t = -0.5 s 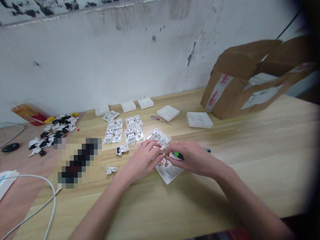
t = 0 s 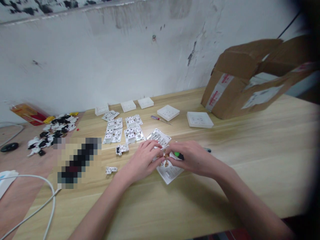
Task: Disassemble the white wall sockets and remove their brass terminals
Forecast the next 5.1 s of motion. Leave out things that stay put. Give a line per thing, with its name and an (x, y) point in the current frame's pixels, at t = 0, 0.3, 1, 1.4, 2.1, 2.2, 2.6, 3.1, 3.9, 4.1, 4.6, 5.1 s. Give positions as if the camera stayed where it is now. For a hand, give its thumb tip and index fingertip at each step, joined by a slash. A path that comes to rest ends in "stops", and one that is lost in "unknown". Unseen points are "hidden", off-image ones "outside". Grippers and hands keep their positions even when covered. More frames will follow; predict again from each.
right hand: (168, 157)/(167, 158) (168, 157)/(167, 158) (169, 156)/(168, 158) (169, 156)/(168, 158) (170, 156)/(168, 158) (170, 156)/(168, 158) (171, 156)/(169, 157) (170, 155)/(169, 157) (171, 156)/(169, 157) (171, 156)/(170, 157) (170, 156)/(168, 157) (171, 155)/(161, 152)

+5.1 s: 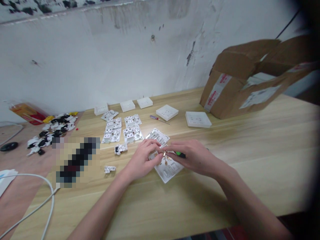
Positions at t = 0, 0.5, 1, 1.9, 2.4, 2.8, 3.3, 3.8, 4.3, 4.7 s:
green and black screwdriver: (180, 154) (181, 156) (189, 155) (173, 182) (185, 169) (161, 140) (153, 140) (152, 142) (136, 131) (105, 130)
white square tray holding brass terminals: (167, 166) (167, 166) (165, 164) (150, 167) (151, 168) (143, 164) (89, 129) (93, 126) (88, 127) (88, 127)
small white plastic socket insert: (110, 169) (110, 169) (109, 169) (126, 159) (149, 173) (143, 170) hidden hidden hidden hidden
small white and black socket insert: (121, 149) (121, 149) (121, 149) (125, 147) (147, 159) hidden hidden hidden hidden hidden
white wall socket plate: (158, 138) (158, 138) (158, 138) (158, 138) (158, 138) (157, 137) (154, 138) (152, 139) (138, 130) (105, 130)
white wall socket plate: (111, 135) (111, 135) (111, 135) (111, 135) (111, 135) (111, 135) (111, 135) (111, 135) (120, 138) (127, 148)
white wall socket plate: (133, 134) (133, 134) (133, 134) (133, 134) (133, 134) (133, 134) (133, 134) (133, 134) (134, 135) (144, 135)
left hand: (163, 155)/(163, 157) (155, 155)/(156, 155) (110, 172)/(113, 167) (133, 162)/(134, 159) (154, 184)/(154, 168) (143, 179)/(146, 159) (95, 134)/(92, 128) (98, 131)/(96, 124) (120, 148)/(121, 143) (108, 161)/(103, 151)
right hand: (168, 154)/(159, 151) (169, 155)/(162, 155) (176, 165)/(170, 146) (165, 181)/(157, 172) (176, 167)/(174, 160) (156, 144)/(158, 134) (150, 143)/(154, 135) (153, 145)/(150, 138) (140, 137)/(141, 130) (106, 139)/(108, 131)

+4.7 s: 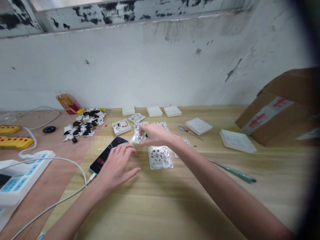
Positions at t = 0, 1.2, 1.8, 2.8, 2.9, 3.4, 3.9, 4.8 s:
green and black screwdriver: (146, 135) (199, 145) (226, 166) (206, 177) stops
slim teal tester screwdriver: (235, 173) (235, 173) (235, 173) (237, 172) (235, 171) (194, 163) (183, 152) (180, 169)
white wall socket plate: (139, 133) (128, 143) stops
white wall socket plate: (160, 157) (165, 158) (152, 152) (155, 162) (155, 162) (159, 165) (157, 170) (157, 170)
left hand: (140, 166)/(135, 154) (165, 166)/(159, 154) (157, 164)/(151, 152) (155, 179)/(151, 148) (155, 179)/(152, 151) (162, 183)/(158, 153) (157, 187)/(159, 155) (156, 185)/(158, 155)
right hand: (141, 143)/(142, 135) (188, 142)/(179, 138) (230, 133)/(223, 133) (240, 175)/(234, 171) (240, 174)/(234, 171) (199, 166)/(193, 162) (188, 149)/(185, 150) (179, 168)/(180, 173)

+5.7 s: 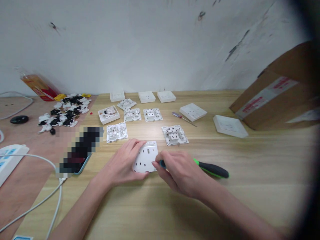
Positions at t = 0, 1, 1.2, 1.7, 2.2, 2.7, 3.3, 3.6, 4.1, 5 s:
slim teal tester screwdriver: (161, 163) (156, 162) (154, 163) (147, 177) (157, 161) (170, 149) (169, 151) (167, 155) (158, 158) (147, 156)
white wall socket plate: (146, 157) (145, 159) (145, 159) (147, 161) (145, 158) (146, 158) (146, 161) (146, 160) (147, 161) (146, 166)
left hand: (146, 170)/(149, 144) (145, 171)/(149, 145) (145, 171)/(150, 145) (144, 174)/(151, 147) (144, 170)/(149, 143) (144, 170)/(147, 140) (143, 174)/(149, 146) (144, 174)/(149, 146) (145, 175)/(153, 147) (146, 176)/(150, 160)
right hand: (156, 163)/(160, 169) (155, 160)/(156, 163) (153, 162)/(155, 165) (142, 172)/(148, 179) (156, 160)/(157, 163) (172, 146)/(173, 149) (167, 150)/(169, 151) (159, 155)/(161, 159) (154, 156)/(156, 161) (142, 156)/(145, 159)

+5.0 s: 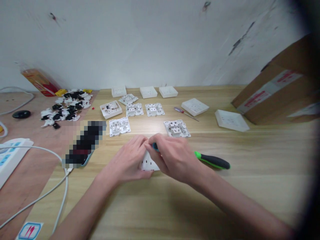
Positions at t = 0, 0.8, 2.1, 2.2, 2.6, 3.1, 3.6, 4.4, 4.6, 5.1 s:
slim teal tester screwdriver: (154, 145) (158, 141) (175, 148) (179, 148) (177, 155) (170, 153) (165, 162) (178, 151) (175, 147) (163, 154)
white wall socket plate: (150, 157) (150, 154) (151, 155) (151, 155) (150, 154) (145, 151) stops
left hand: (150, 167)/(154, 152) (147, 167)/(152, 147) (147, 168)/(154, 141) (148, 168)/(154, 140) (147, 168)/(153, 137) (142, 163)/(149, 136) (142, 162)/(150, 137) (142, 161)/(150, 134) (143, 160)/(151, 135) (147, 160)/(152, 140)
right hand: (148, 146)/(150, 150) (154, 139)/(156, 141) (170, 147)/(172, 149) (175, 146)/(177, 149) (171, 152)/(174, 156) (166, 152)/(168, 156) (158, 158)/(164, 167) (174, 147)/(175, 152) (170, 145)/(173, 148) (159, 154)/(161, 157)

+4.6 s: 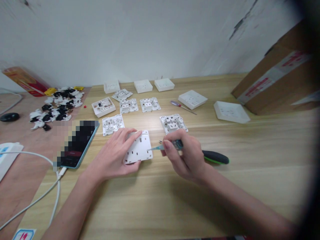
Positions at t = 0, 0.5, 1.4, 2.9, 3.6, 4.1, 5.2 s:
green and black screwdriver: (206, 155) (206, 155) (206, 155) (206, 155) (206, 155) (206, 155) (199, 146)
slim teal tester screwdriver: (167, 146) (155, 154) (147, 165) (146, 167) (167, 150) (180, 133) (181, 160)
white wall socket plate: (138, 148) (139, 148) (139, 147) (140, 148) (141, 148) (132, 137) (123, 152)
left hand: (137, 159)/(144, 133) (141, 159)/(146, 138) (142, 155)/(148, 135) (141, 157)/(146, 134) (143, 161)/(146, 130) (137, 149)/(135, 122) (127, 164)/(128, 140)
right hand: (163, 144)/(165, 147) (151, 155)/(154, 157) (143, 164)/(150, 169) (145, 167)/(146, 175) (157, 149)/(163, 149) (170, 134)/(179, 131) (202, 153)/(200, 149)

